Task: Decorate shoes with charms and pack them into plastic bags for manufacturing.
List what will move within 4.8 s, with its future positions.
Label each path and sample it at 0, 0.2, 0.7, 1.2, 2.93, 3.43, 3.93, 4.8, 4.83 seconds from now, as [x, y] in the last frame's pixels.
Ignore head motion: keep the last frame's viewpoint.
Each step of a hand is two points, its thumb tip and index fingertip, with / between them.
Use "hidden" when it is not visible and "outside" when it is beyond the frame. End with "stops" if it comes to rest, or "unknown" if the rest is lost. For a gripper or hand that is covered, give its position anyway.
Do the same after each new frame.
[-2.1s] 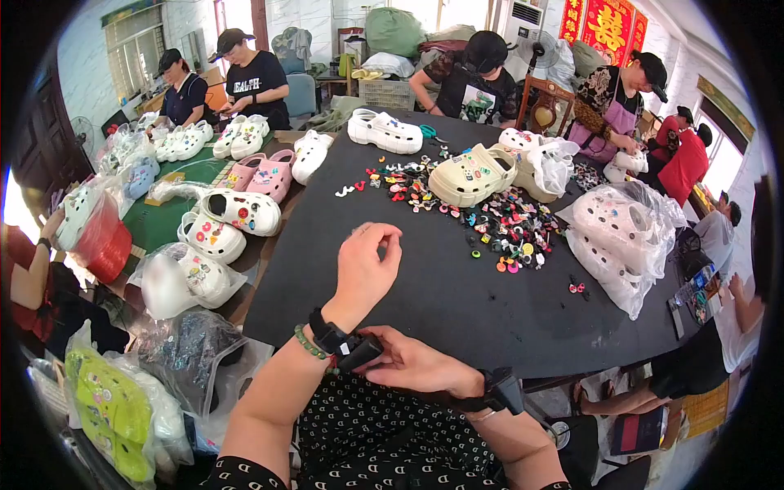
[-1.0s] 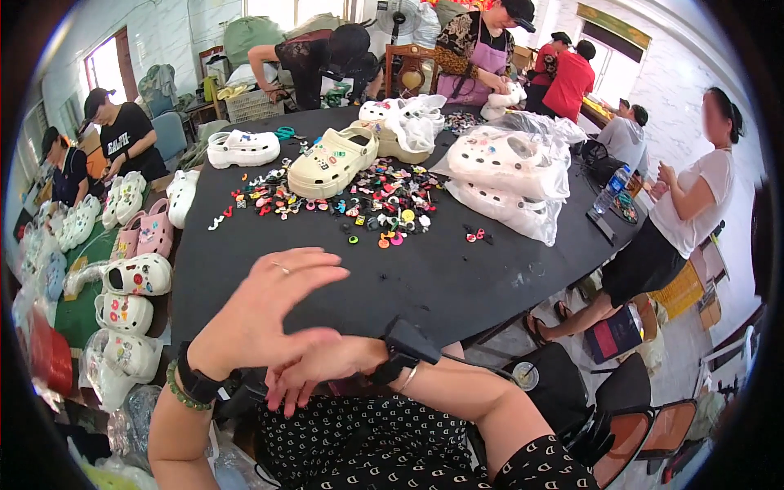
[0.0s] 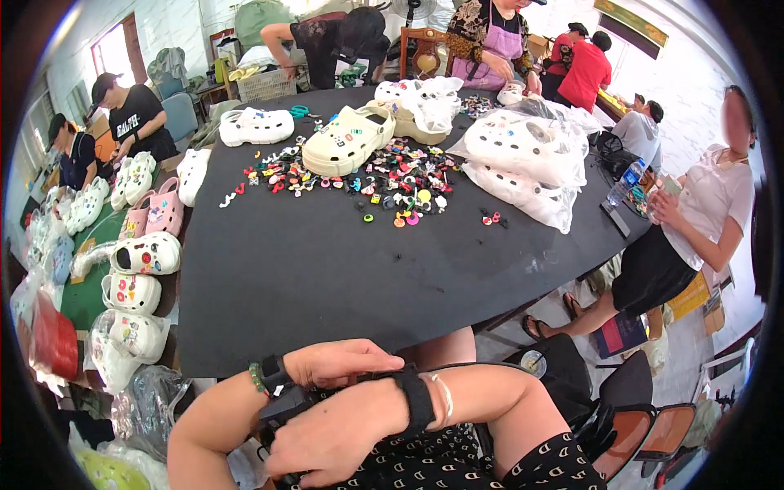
lime green clog with small cartoon charms: [108, 470] [108, 470] [108, 470] [108, 470] [108, 470] hidden [99, 403] [325, 290] [327, 289]
lime green clog with red and pink charms: hidden hidden hidden hidden hidden [72, 418] [64, 338] [295, 228] [298, 226]
clear plastic bag with barcode label: [105, 465] [105, 465] [105, 465] [105, 465] [105, 465] hidden [85, 373] [327, 254] [329, 252]
left hand: [400, 368]/[398, 387] [369, 367]/[383, 338] [386, 303]/[410, 318] [406, 341]/[429, 362] [133, 437]/[118, 432] unknown
right hand: [311, 468]/[309, 458] [242, 287]/[226, 301] [318, 208]/[309, 212] [321, 302]/[319, 293] [392, 275]/[391, 259] [394, 280]/[391, 263] [386, 289]/[385, 269] [401, 254]/[403, 253] [401, 252]/[405, 254]

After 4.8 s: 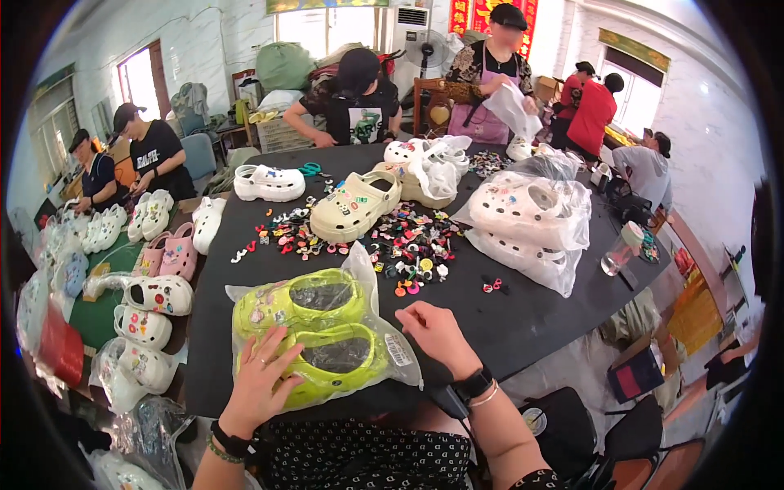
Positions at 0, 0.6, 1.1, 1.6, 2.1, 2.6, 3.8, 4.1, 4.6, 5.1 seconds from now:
lime green clog with small cartoon charms: [321, 364] [297, 350] [284, 331] [289, 333] [291, 334] [281, 337] [278, 336] [273, 343] [277, 336] [263, 331]
lime green clog with red and pink charms: [300, 304] [318, 296] [323, 283] [316, 282] [315, 282] [318, 292] [318, 295] [312, 299] [320, 290] [318, 287]
clear plastic bag with barcode label: [325, 333] [321, 326] [318, 316] [311, 310] [310, 313] [307, 325] [309, 323] [304, 331] [312, 325] [305, 319]
left hand: [300, 383]/[301, 350] [288, 388]/[290, 348] [297, 396]/[293, 392] [349, 409]/[354, 417] [347, 413]/[351, 425] [321, 436]/[319, 450] [335, 392]/[318, 371] [294, 378]/[286, 369] [280, 367]/[276, 368] [291, 378]/[291, 375]
right hand: [401, 321]/[406, 322] [392, 393]/[391, 400] [351, 416]/[346, 413] [346, 407]/[342, 401] [352, 401]/[349, 402] [400, 296]/[394, 304] [347, 363]/[351, 375] [376, 368]/[384, 369] [330, 366]/[328, 344] [310, 333]/[314, 325]

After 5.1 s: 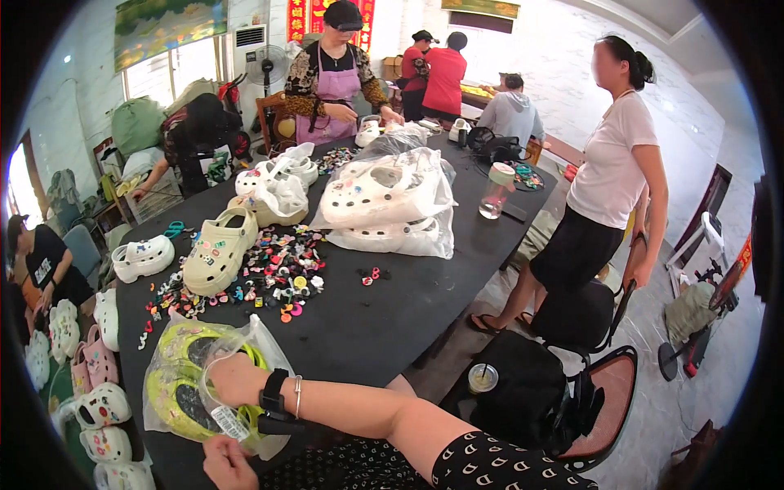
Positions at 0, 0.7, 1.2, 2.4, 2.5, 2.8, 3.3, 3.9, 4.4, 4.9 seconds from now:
lime green clog with small cartoon charms: [190, 408] [267, 462] [304, 440] [242, 387] stops
lime green clog with red and pink charms: [208, 349] [220, 391] [253, 379] [270, 350] stops
clear plastic bag with barcode label: [214, 382] [251, 412] [204, 439] [158, 479] [166, 474] [187, 483] [191, 459] [192, 420] [177, 431] [230, 461]
left hand: [227, 442]/[226, 439] [174, 436]/[172, 419] [114, 452]/[119, 451] unknown
right hand: [226, 392]/[227, 384] [291, 423]/[276, 415] [333, 410]/[296, 400] [241, 447]/[224, 407] [257, 457]/[262, 432] [246, 482]/[241, 442] [249, 482]/[172, 451] [222, 432]/[198, 397] [249, 466]/[214, 451] [270, 463]/[214, 431]

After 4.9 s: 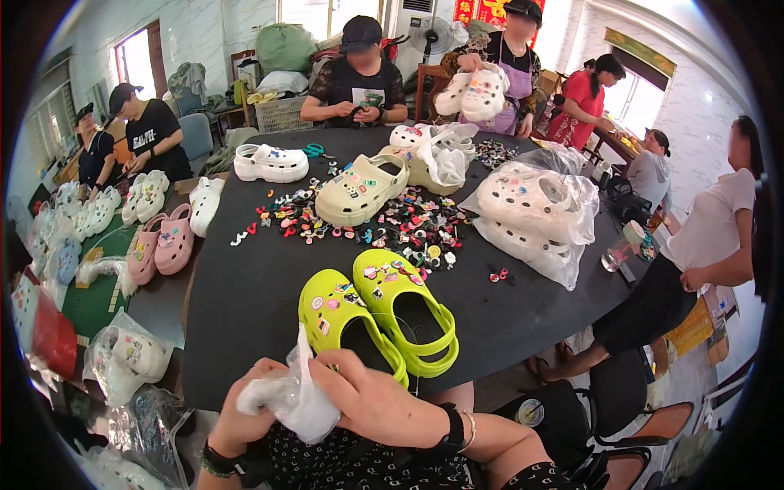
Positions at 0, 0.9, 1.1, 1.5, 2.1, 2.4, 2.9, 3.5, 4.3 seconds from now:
clear plastic bag with barcode label: [294, 394] [457, 290] [443, 286] [425, 279] [435, 280] [378, 352] [373, 345] stops
left hand: [285, 406]/[291, 382] [355, 350]/[328, 336] [347, 350]/[333, 351] [363, 350]/[355, 341] [402, 368]/[403, 357] [415, 426]/[410, 419] [414, 430]/[414, 419] [407, 410]/[409, 399] [413, 409]/[419, 382]
right hand: [339, 413]/[305, 363] [465, 320]/[482, 282] [453, 313]/[467, 275] [438, 311]/[447, 269] [454, 307]/[456, 269] [391, 364]/[378, 341] [377, 367]/[363, 324] [385, 346]/[360, 311] [381, 335]/[351, 310]

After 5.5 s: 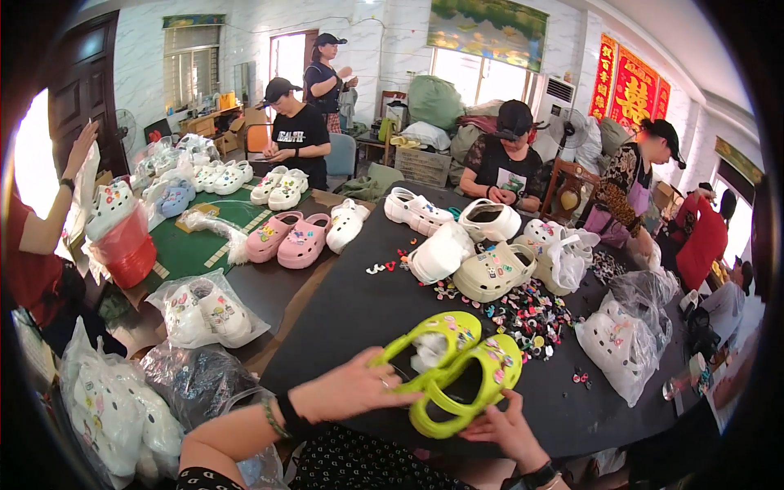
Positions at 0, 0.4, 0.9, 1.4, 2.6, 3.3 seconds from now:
lime green clog with small cartoon charms: [431, 347] [400, 339] stops
clear plastic bag with barcode label: [428, 352] [383, 329] [393, 330] stops
left hand: [382, 397]/[421, 395] [326, 358]/[356, 348] [432, 410]/[438, 387] [472, 373]/[481, 380] [469, 392]/[481, 382] [478, 385]/[484, 381]
right hand: [488, 407]/[498, 391] [441, 438]/[467, 399] [460, 437]/[461, 428] [487, 417]/[494, 409] [479, 382]/[491, 371] [519, 355]/[516, 357]

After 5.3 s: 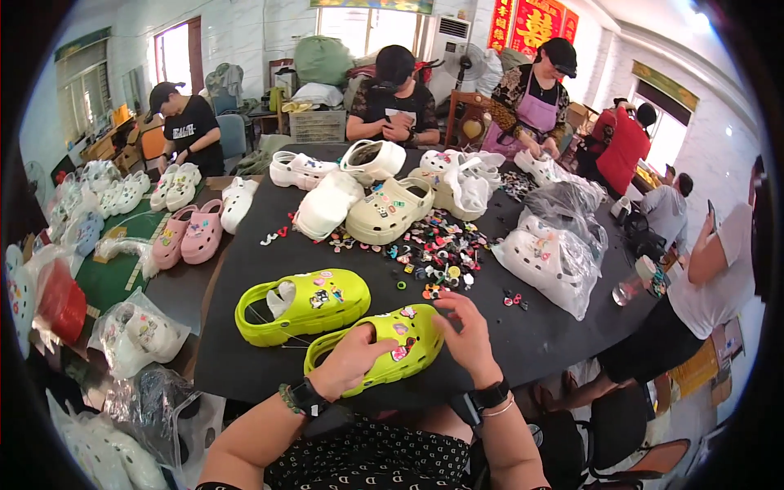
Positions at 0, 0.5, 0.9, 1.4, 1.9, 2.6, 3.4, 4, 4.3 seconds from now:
lime green clog with small cartoon charms: [304, 305] [304, 305] [304, 305] [304, 305] [304, 305] [299, 298] [351, 309] stops
lime green clog with red and pink charms: [382, 347] [384, 354] [375, 356] [381, 349] [319, 354] [311, 358] stops
left hand: [399, 345]/[403, 331] [405, 343]/[412, 336] [402, 344]/[410, 335] [391, 345]/[394, 340] [312, 351]/[301, 345] [295, 273]/[273, 269] [352, 313]/[327, 313] stops
right hand: [434, 320]/[439, 305] [408, 345]/[416, 326] [407, 334]/[407, 322] [427, 300]/[424, 297] [385, 352]/[382, 334] [368, 372]/[367, 343] [384, 342]/[399, 315] [381, 326]/[385, 317] [388, 312]/[390, 310]

